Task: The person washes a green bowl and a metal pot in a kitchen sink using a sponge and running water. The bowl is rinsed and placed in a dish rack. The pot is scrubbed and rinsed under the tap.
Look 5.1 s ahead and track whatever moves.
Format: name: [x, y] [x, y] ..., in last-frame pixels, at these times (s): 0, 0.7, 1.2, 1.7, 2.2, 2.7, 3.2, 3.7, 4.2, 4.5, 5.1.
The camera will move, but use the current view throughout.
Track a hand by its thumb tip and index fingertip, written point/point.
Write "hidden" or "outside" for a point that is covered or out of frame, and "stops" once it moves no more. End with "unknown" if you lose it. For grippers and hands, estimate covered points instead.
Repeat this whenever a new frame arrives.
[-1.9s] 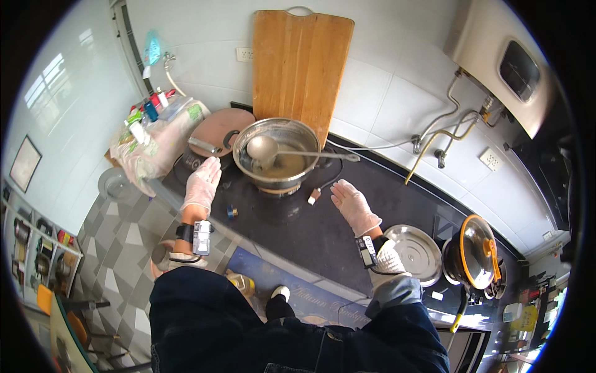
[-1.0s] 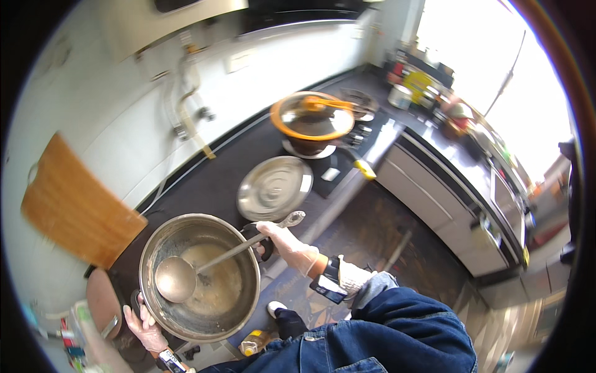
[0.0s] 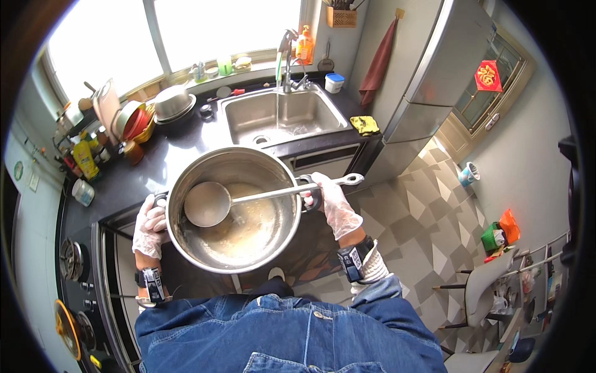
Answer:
stainless steel pot with black handles: [234, 210] [287, 119] [283, 117] [285, 117] [284, 116] [284, 115] [284, 113] [278, 114] [275, 117] [275, 115] [276, 108]
long-handled metal ladle: [261, 196] [297, 111] [290, 109] [291, 111] [301, 102] [299, 105] [298, 105] [287, 106] [281, 105] stops
left hand: [151, 194]/[153, 206] [231, 121]/[234, 123] [231, 126]/[234, 126] [239, 130]/[244, 131] [235, 131]/[241, 135] [236, 129]/[241, 135] [236, 127]/[241, 133] [234, 133]/[241, 132] [231, 137]/[241, 137] [232, 135]/[241, 135] [235, 129]/[243, 128]
right hand: [315, 172]/[306, 180] [323, 97]/[322, 100] [316, 96]/[314, 100] [310, 99]/[304, 102] [323, 87]/[317, 96] [316, 93]/[310, 100] [312, 95]/[309, 101] [304, 97]/[298, 102] [309, 153]/[306, 154] [305, 143]/[303, 145] [321, 85]/[316, 87]

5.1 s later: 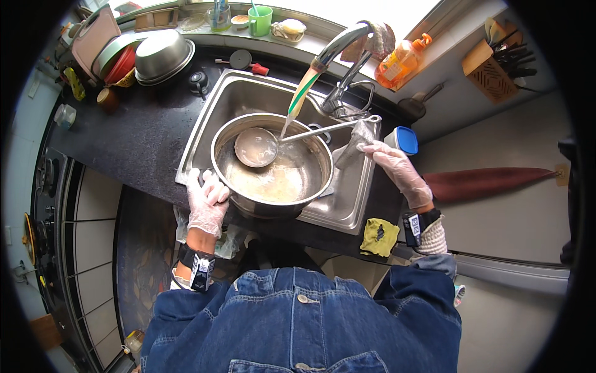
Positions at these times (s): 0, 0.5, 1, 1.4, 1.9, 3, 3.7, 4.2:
stainless steel pot with black handles: [272, 164] [269, 163] [264, 164] [261, 167] [260, 166] stops
grey mesh scrubbing cloth: [355, 143] [281, 157] [277, 154] [275, 150] [280, 177] [281, 189] [276, 198] [287, 197]
left hand: [195, 167]/[202, 180] [194, 171]/[201, 186] [192, 175]/[198, 190] [192, 175]/[197, 191] [192, 177]/[200, 191] [194, 176]/[205, 187] stops
right hand: [374, 156]/[365, 152] [291, 171]/[288, 169] [299, 187]/[293, 184] [282, 172]/[269, 166] [293, 170]/[294, 165] [288, 195]/[284, 196] [292, 209]/[283, 210] [302, 204]/[297, 203]

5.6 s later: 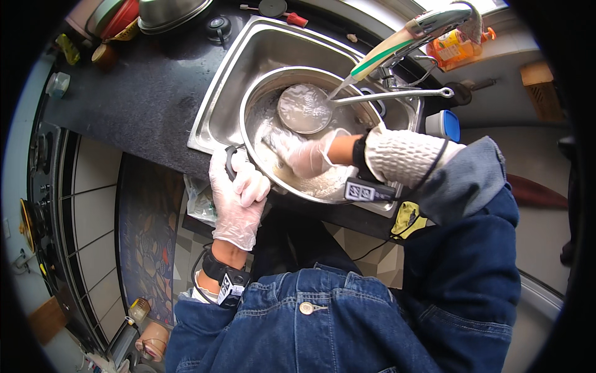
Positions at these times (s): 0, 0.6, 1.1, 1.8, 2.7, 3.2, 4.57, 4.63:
grey mesh scrubbing cloth: [278, 145] [264, 146] [254, 133] [257, 122] [340, 182] [289, 146] [257, 113] [258, 107]
right hand: [296, 165]/[276, 150] [265, 159]/[252, 152] [260, 152]/[243, 144] [254, 109]/[238, 145] [345, 184]/[344, 173] [308, 174]/[287, 150] [252, 121]/[249, 117] [260, 100]/[259, 98]

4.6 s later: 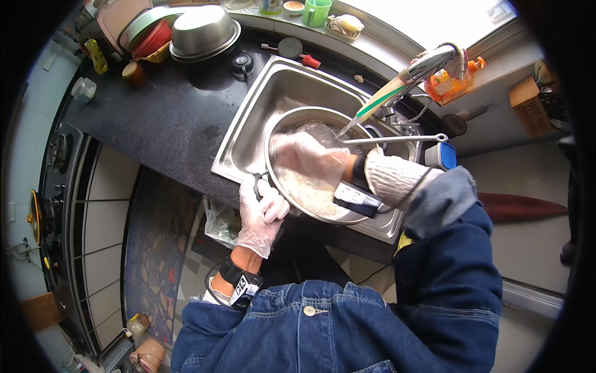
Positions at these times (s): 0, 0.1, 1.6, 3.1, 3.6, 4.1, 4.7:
grey mesh scrubbing cloth: [277, 146] [278, 141] [368, 189] [302, 193] [296, 184] [362, 153] [295, 190]
right hand: [274, 153]/[271, 149] [280, 135]/[280, 134] [367, 195]/[362, 198] [299, 208]/[288, 203] [293, 189]/[275, 205] [371, 172]/[365, 166] [306, 206]/[289, 203]

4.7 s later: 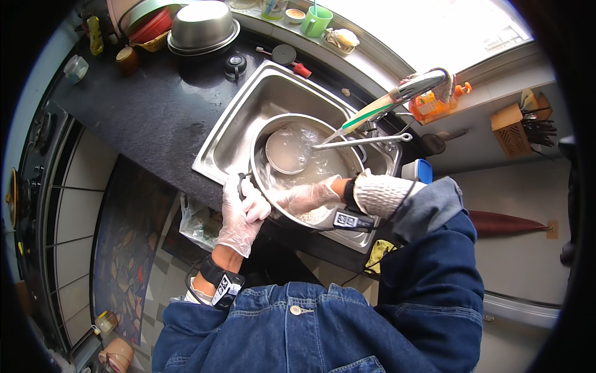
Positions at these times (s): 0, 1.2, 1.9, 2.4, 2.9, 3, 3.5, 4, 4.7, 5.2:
long-handled metal ladle: [334, 145] [334, 145] [357, 154] [389, 166] [433, 191] [445, 191] [394, 187] [360, 186] [382, 187] [382, 187]
grey mesh scrubbing cloth: [276, 195] [350, 172] [350, 172] [350, 172] [350, 172] [350, 172] [350, 172] [350, 172] [350, 172] [333, 181]
right hand: [284, 211]/[267, 208] [368, 146]/[364, 149] [388, 140]/[377, 150] [399, 165]/[394, 179] [455, 191]/[442, 202] [476, 193]/[461, 203] [405, 174]/[394, 182] [357, 176]/[348, 176] [359, 158]/[355, 161] [326, 171]/[320, 172]

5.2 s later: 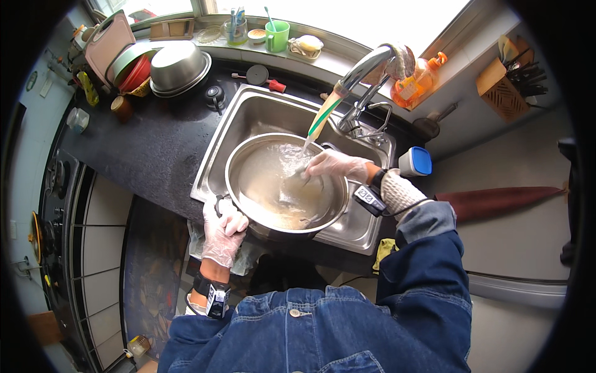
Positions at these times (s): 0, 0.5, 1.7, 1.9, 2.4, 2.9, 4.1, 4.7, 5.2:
stainless steel pot with black handles: [287, 186] [287, 186] [289, 167] [288, 170] [288, 176] [305, 191] [297, 188] stops
grey mesh scrubbing cloth: [296, 183] [318, 176] [352, 173] [351, 178] [374, 194] [360, 196] [253, 178] [295, 175] [274, 172]
left hand: [209, 193]/[217, 218] [210, 192]/[217, 216] [256, 92]/[258, 109] [277, 80]/[284, 96] [277, 77]/[282, 79] [243, 193]/[241, 205] [235, 201]/[233, 226] stops
right hand: [310, 175]/[307, 177] [332, 180]/[329, 181] [335, 171]/[322, 183] [327, 178]/[314, 187] [340, 175]/[328, 187] [360, 180]/[354, 196] [261, 188]/[260, 159] [313, 178]/[310, 155] [284, 192]/[282, 167]

